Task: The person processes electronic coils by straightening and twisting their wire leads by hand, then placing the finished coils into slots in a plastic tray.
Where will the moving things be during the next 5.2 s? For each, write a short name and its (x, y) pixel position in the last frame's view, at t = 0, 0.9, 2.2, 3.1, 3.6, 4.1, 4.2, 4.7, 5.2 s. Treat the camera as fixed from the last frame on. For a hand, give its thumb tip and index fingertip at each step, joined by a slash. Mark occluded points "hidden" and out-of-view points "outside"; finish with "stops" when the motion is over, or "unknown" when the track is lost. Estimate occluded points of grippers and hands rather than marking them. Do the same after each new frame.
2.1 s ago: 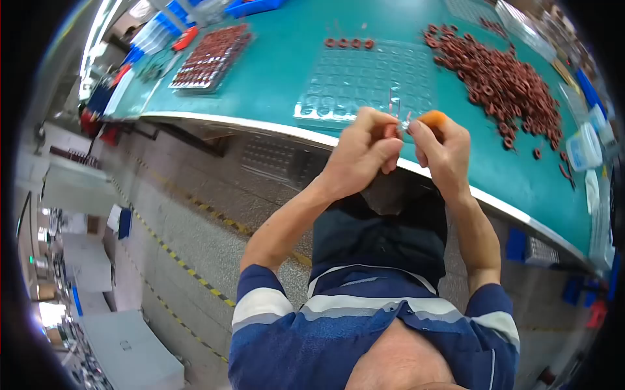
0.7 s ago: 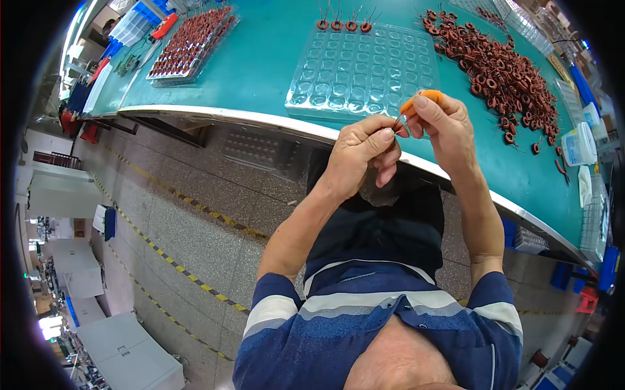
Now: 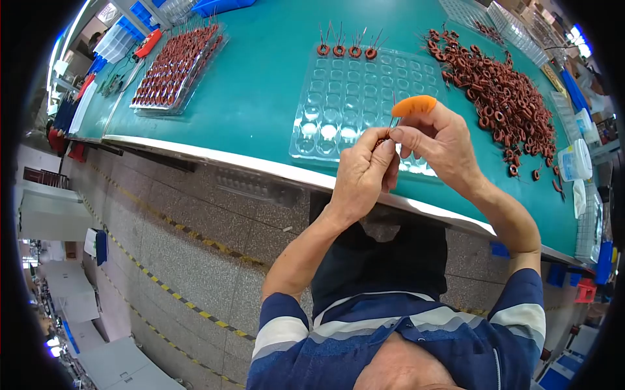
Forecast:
copper wire ring coil: (384, 142) (368, 50) stops
copper wire ring coil: hidden hidden hidden (408, 140) (389, 140) (371, 136) (367, 135) (346, 132) (360, 136)
left hand: (390, 140)/(400, 143) (394, 171)/(395, 135) (361, 135)/(361, 116) (398, 126)/(415, 130) (389, 144)/(395, 137) (374, 118)/(386, 131) (367, 114)/(383, 129) (359, 131)/(359, 111) (379, 139)/(378, 120)
right hand: (396, 132)/(396, 120) (439, 51)/(437, 33) (424, 44)/(420, 40) (415, 114)/(415, 90) (402, 118)/(392, 114) (398, 141)/(401, 136) (408, 117)/(407, 116) (411, 119)/(396, 115) (427, 105)/(408, 126)

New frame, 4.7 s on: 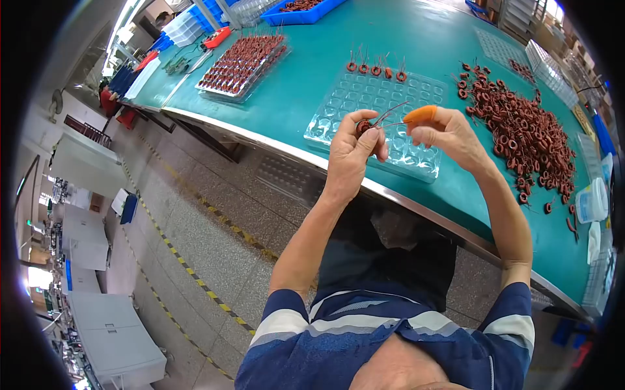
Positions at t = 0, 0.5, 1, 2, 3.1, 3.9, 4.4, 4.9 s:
copper wire ring coil: (365, 129) (375, 132) (392, 148) (397, 127) (403, 128) (405, 137) (399, 138) (400, 142)
left hand: (374, 128)/(377, 116) (387, 135)/(390, 123) (380, 138)/(399, 150) (401, 139)/(391, 127) (409, 143)/(400, 125) (413, 133)/(410, 124) (405, 134)/(413, 132) (405, 137)/(414, 131)
right hand: (414, 125)/(407, 123) (425, 113)/(412, 131) (415, 126)/(413, 133) (413, 123)/(413, 141) (420, 128)/(425, 136) (415, 122)/(416, 120) (416, 121)/(416, 120) (429, 102)/(417, 110)

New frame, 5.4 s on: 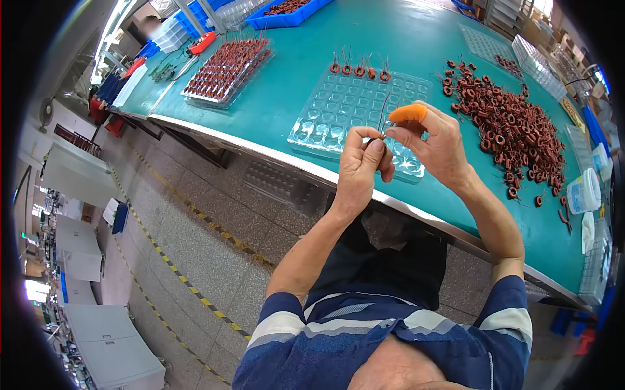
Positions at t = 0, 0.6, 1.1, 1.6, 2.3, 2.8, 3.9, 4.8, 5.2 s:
copper wire ring coil: (374, 144) (374, 145) (401, 68) (398, 79) stops
copper wire ring coil: hidden hidden hidden hidden hidden (474, 117) (454, 141) (456, 133) (435, 118)
left hand: (379, 138)/(382, 137) (379, 145)/(379, 137) (371, 151)/(370, 134) (365, 149)/(366, 139) (362, 138)/(362, 130) (448, 116)/(448, 110) (463, 127)/(465, 136) (462, 126)/(461, 133) (446, 120)/(446, 109)
right hand: (391, 133)/(397, 117) (394, 125)/(391, 125) (405, 56)/(406, 57) (446, 78)/(444, 60) (484, 71)/(484, 69) (482, 95)/(473, 99) (471, 134)/(478, 134) (483, 120)/(470, 121) (488, 119)/(469, 120)

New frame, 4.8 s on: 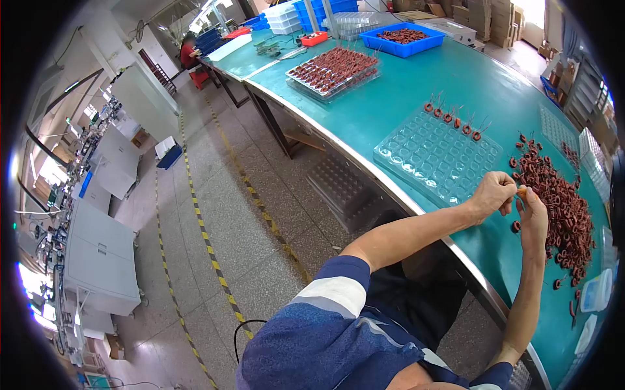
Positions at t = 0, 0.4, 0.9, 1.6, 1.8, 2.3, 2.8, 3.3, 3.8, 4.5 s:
copper wire ring coil: (510, 193) (496, 173) (506, 185) (498, 192) (488, 195) (482, 198) (486, 183) (498, 195) (504, 192) (498, 187)
left hand: (516, 187)/(513, 192) (505, 178)/(508, 170) (511, 191)/(512, 180) (497, 190)/(500, 189) (493, 183)/(493, 197) (491, 201)/(493, 201) (496, 186)/(495, 185) (502, 204)/(500, 192) (510, 205)/(504, 193) (507, 188)/(507, 187)
right hand: (533, 189)/(523, 188) (537, 188)/(523, 186) (515, 191)/(503, 191) (527, 198)/(519, 185) (521, 198)/(511, 191) (507, 196)/(498, 198) (524, 188)/(514, 191) (513, 193)/(504, 202) (515, 198)/(511, 207) (524, 193)/(514, 189)

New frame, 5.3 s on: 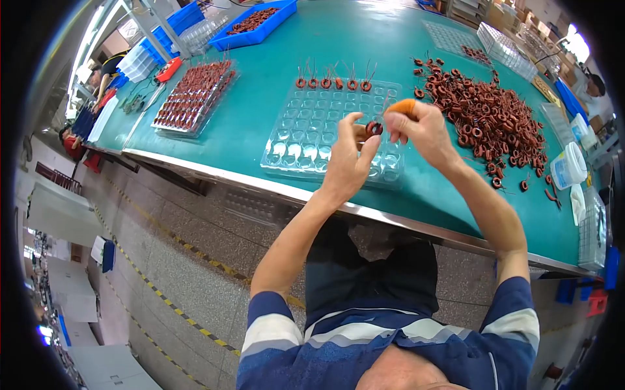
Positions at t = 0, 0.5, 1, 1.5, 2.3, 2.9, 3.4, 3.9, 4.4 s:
copper wire ring coil: (374, 129) (380, 87) stops
copper wire ring coil: hidden (452, 157) (452, 157) (443, 178) hidden hidden (383, 195) (385, 205) (387, 214)
left hand: (375, 139)/(361, 117) (352, 151)/(348, 134) (350, 150)/(350, 142) (419, 173)/(417, 162) (426, 200)/(432, 204) (384, 182)/(396, 186) (393, 202)/(396, 186) (397, 209)/(399, 197) (397, 214)/(402, 208)
right hand: (390, 116)/(387, 116) (381, 77)/(383, 80) (437, 132)/(445, 121) (437, 189)/(443, 164) (437, 193)/(435, 188) (416, 182)/(411, 181) (413, 198)/(398, 197) (426, 197)/(417, 194) (421, 200)/(412, 200)

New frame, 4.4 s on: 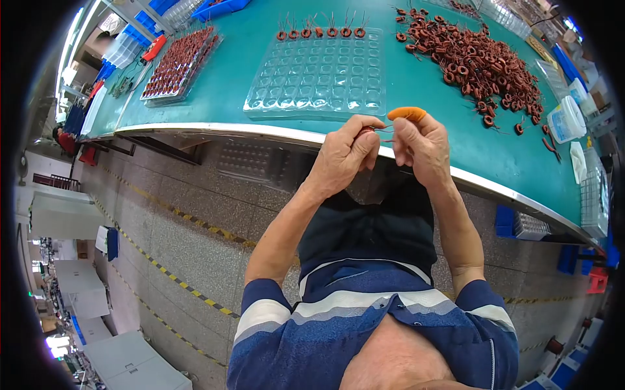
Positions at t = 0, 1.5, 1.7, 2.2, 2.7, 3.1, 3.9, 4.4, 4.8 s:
copper wire ring coil: (365, 135) (417, 138) (419, 144) (412, 155) (411, 138) (399, 128) (371, 135) (370, 137) (365, 136)
left hand: (374, 131)/(382, 130) (421, 136)/(417, 130) (423, 147)/(419, 137) (401, 163)/(413, 153) (416, 151)/(414, 130) (400, 127)/(405, 115) (379, 133)/(382, 131) (374, 133)/(379, 133) (373, 135)/(374, 127)
right hand: (400, 118)/(392, 122) (447, 142)/(432, 146) (445, 144)/(432, 153) (434, 154)/(429, 157) (436, 136)/(435, 139) (419, 121)/(414, 129) (389, 131)/(395, 118) (397, 129)/(408, 118) (397, 128)/(403, 113)

